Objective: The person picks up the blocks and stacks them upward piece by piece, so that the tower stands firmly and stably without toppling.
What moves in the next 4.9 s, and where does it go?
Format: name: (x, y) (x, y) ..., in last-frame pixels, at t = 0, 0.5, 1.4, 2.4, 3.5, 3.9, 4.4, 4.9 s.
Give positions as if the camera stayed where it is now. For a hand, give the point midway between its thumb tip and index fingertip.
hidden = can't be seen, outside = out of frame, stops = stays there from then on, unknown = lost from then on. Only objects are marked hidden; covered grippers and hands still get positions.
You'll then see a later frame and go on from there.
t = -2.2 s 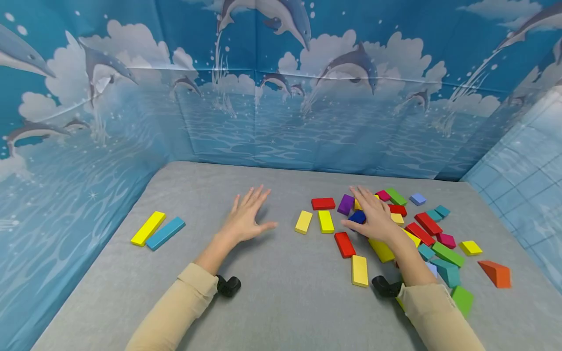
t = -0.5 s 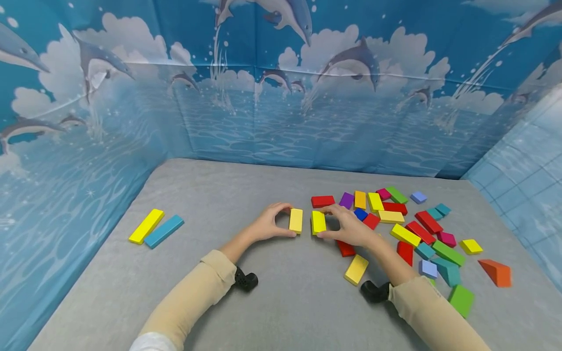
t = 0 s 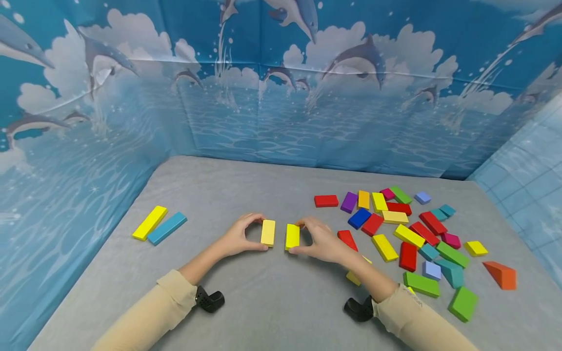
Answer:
pale yellow rectangular block: (268, 233) (255, 242) (253, 242) (253, 234) stops
bright yellow rectangular block: (292, 237) (272, 243) (266, 242) stops
red rectangular block: (326, 201) (326, 201) (326, 201) (326, 201) (324, 206) (323, 207) (316, 215) (297, 237)
red rectangular block: (348, 241) (348, 241) (348, 241) (348, 241) (347, 242) (347, 242) (347, 242) (325, 242)
left hand: (277, 234) (262, 242) (260, 242) (319, 212) (331, 207) (333, 206) (325, 217) (307, 237)
right hand: (300, 237) (280, 245) (273, 244) (356, 240) (355, 242) unknown

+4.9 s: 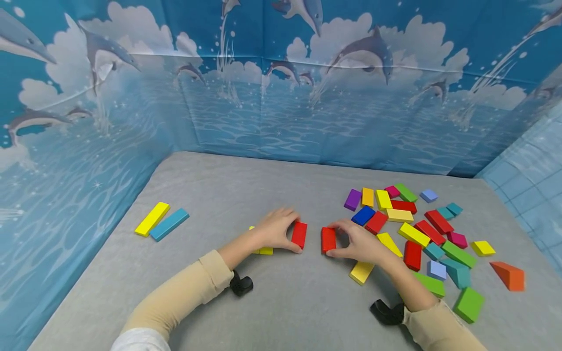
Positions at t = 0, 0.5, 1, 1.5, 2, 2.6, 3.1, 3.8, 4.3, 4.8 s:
red rectangular block: (299, 235) (280, 241) stops
red rectangular block: (328, 241) (300, 243) (292, 242) stops
pale yellow rectangular block: (362, 271) (362, 271) (362, 271) (362, 271) (362, 271) (362, 271) (361, 268) (304, 224) (271, 216) (265, 219)
left hand: (310, 235) (291, 241) (288, 243) (288, 244) (282, 239) (263, 246) stops
right hand: (336, 240) (307, 242) (300, 243) (299, 244) (317, 232) (372, 256) (371, 264) (318, 226) (285, 218) (279, 217)

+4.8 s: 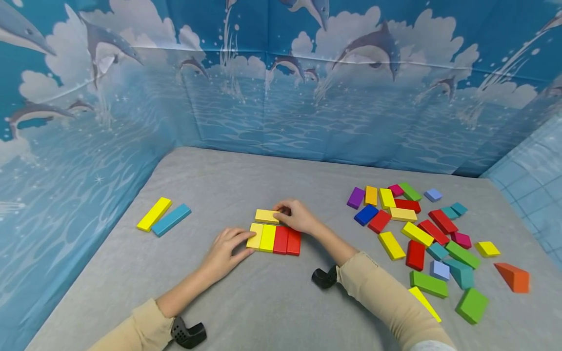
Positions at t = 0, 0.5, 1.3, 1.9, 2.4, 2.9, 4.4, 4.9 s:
bright yellow rectangular block: (392, 246) (392, 246) (392, 246) (391, 246) (386, 247) (367, 239) (290, 222) (290, 223)
right hand: (282, 215) (280, 218) (325, 217) (392, 240) (395, 250) (377, 242) (302, 221) (306, 216)

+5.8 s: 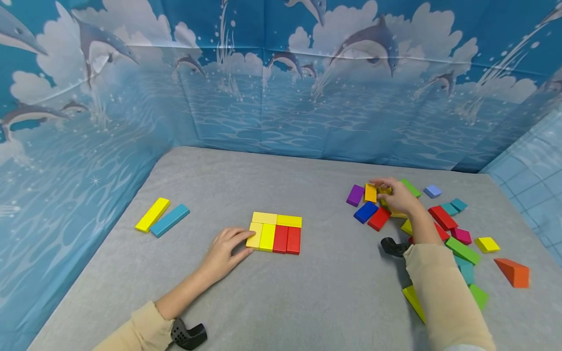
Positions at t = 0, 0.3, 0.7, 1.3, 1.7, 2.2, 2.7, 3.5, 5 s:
orange-yellow rectangular block: (371, 193) (369, 194) (366, 194) (352, 192) (291, 226) (260, 254) stops
dark blue rectangular block: (365, 213) (365, 213) (365, 213) (365, 213) (365, 213) (365, 213) (365, 213) (365, 213) (338, 214)
right hand: (382, 189) (378, 191) (377, 193) (362, 195) (305, 230) (274, 256) (273, 258) (316, 215) (350, 217)

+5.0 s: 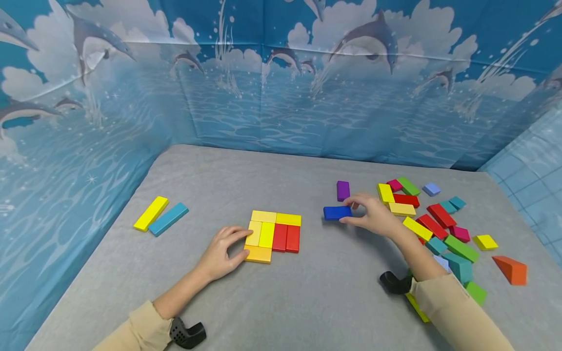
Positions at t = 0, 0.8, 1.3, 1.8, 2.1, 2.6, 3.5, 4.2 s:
dark blue rectangular block: (337, 213) (287, 259) stops
purple rectangular block: (343, 190) (343, 190) (343, 190) (343, 190) (343, 190) (343, 190) (318, 199) (262, 232)
right hand: (350, 215) (300, 262) (296, 259) (295, 257) (296, 254) (345, 190) (326, 200) (270, 232)

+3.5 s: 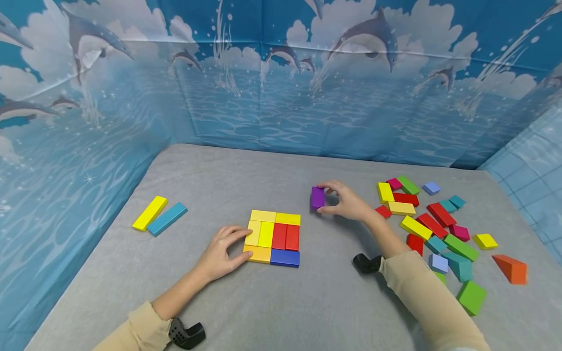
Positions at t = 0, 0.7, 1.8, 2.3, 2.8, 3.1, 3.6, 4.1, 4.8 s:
purple rectangular block: (318, 198) (261, 232) stops
red rectangular block: (384, 212) (384, 212) (384, 212) (377, 216) (374, 217) (371, 217) (308, 227) (289, 234) (289, 235)
right hand: (326, 199) (269, 232) (341, 207) (387, 213) (384, 217) (381, 217) (318, 228) (296, 236) (297, 236)

